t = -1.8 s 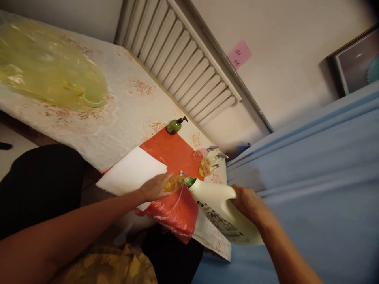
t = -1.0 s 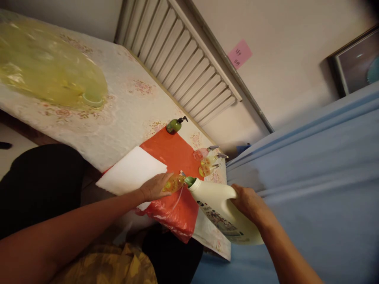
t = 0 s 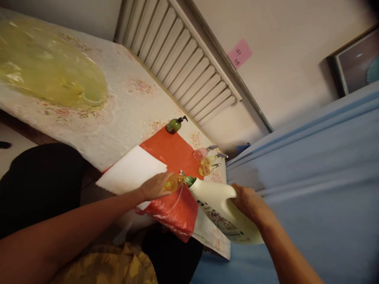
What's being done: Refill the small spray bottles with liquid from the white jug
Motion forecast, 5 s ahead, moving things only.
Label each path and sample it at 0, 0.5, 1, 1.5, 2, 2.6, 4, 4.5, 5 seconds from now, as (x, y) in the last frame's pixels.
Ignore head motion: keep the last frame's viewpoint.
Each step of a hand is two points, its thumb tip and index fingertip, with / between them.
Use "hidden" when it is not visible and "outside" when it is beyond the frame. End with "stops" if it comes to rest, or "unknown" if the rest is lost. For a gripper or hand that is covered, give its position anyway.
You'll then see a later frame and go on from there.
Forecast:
white detergent jug: (223, 210) (223, 210) (223, 210) (223, 210) (223, 210) (218, 199) (172, 143) stops
grey trigger spray head with tube: (182, 174) (182, 174) (182, 174) (182, 174) (182, 174) (182, 174) (182, 174) (186, 178) (196, 179)
right hand: (236, 197)/(231, 195) (236, 198)/(231, 195) (236, 198)/(232, 196) (235, 198)/(231, 196) (235, 198)/(231, 197) (231, 195)/(229, 193) (181, 151)/(184, 146) (183, 176)/(186, 178) unknown

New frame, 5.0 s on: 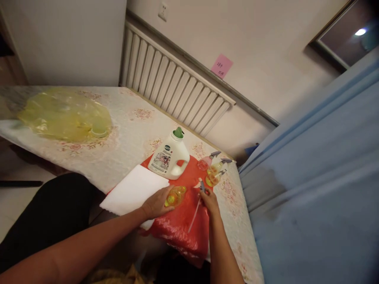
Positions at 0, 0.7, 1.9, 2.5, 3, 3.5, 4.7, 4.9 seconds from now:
grey trigger spray head with tube: (194, 188) (209, 183) (185, 187) (184, 187) (185, 187) (185, 189) (184, 187) (183, 186)

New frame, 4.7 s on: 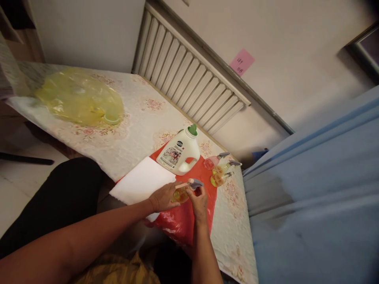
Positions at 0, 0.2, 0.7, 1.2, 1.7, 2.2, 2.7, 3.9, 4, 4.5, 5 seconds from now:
small yellow spray bottle: (181, 194) (181, 194) (181, 193) (181, 193) (182, 194) (181, 194) (180, 194) (183, 194) (184, 193) (206, 177) (212, 167)
grey trigger spray head with tube: (195, 185) (195, 184) (196, 181) (197, 182) (197, 183) (198, 183) (198, 184) (198, 184) (200, 184) (222, 170) (224, 161)
right hand: (187, 188)/(191, 183) (189, 188)/(189, 184) (187, 188)/(191, 185) (190, 187)/(191, 183) (190, 189)/(190, 184) (188, 188)/(192, 186) (189, 188)/(191, 187) (177, 196)/(185, 187) (178, 195)/(186, 187) (202, 175)/(209, 173) (211, 164)/(215, 165)

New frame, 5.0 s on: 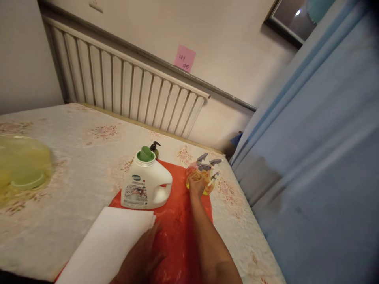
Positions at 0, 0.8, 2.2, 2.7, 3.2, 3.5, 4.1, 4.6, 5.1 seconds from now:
dark green pump bottle: (154, 153) (154, 153) (154, 153) (151, 158) (165, 153) (183, 160) (178, 227) (169, 236) (168, 235)
black pump head with tube: (155, 145) (155, 145) (155, 145) (155, 148) (172, 145) (187, 156) (194, 220) (182, 228) (181, 228)
left hand: (160, 253)/(160, 225) (161, 251)/(164, 227) (132, 237)/(142, 224) unknown
right hand: (193, 176)/(198, 174) (188, 203)/(188, 199) unknown

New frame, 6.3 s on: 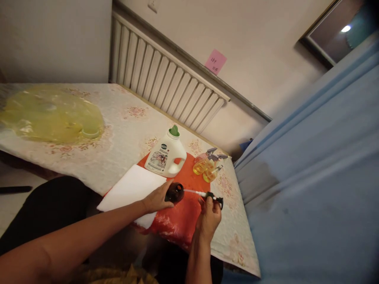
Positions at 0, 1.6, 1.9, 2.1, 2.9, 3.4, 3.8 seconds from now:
white detergent jug: (166, 155) (166, 155) (166, 155) (166, 155) (166, 156) (167, 151) (195, 146)
black pump head with tube: (212, 197) (215, 193) (200, 192) (194, 192) (189, 194) stops
right hand: (210, 196)/(209, 195) (216, 193)/(214, 193) (198, 191)/(200, 193) (193, 193)/(196, 196) (178, 162)/(179, 159) (179, 152)/(179, 150) (206, 149)/(208, 148)

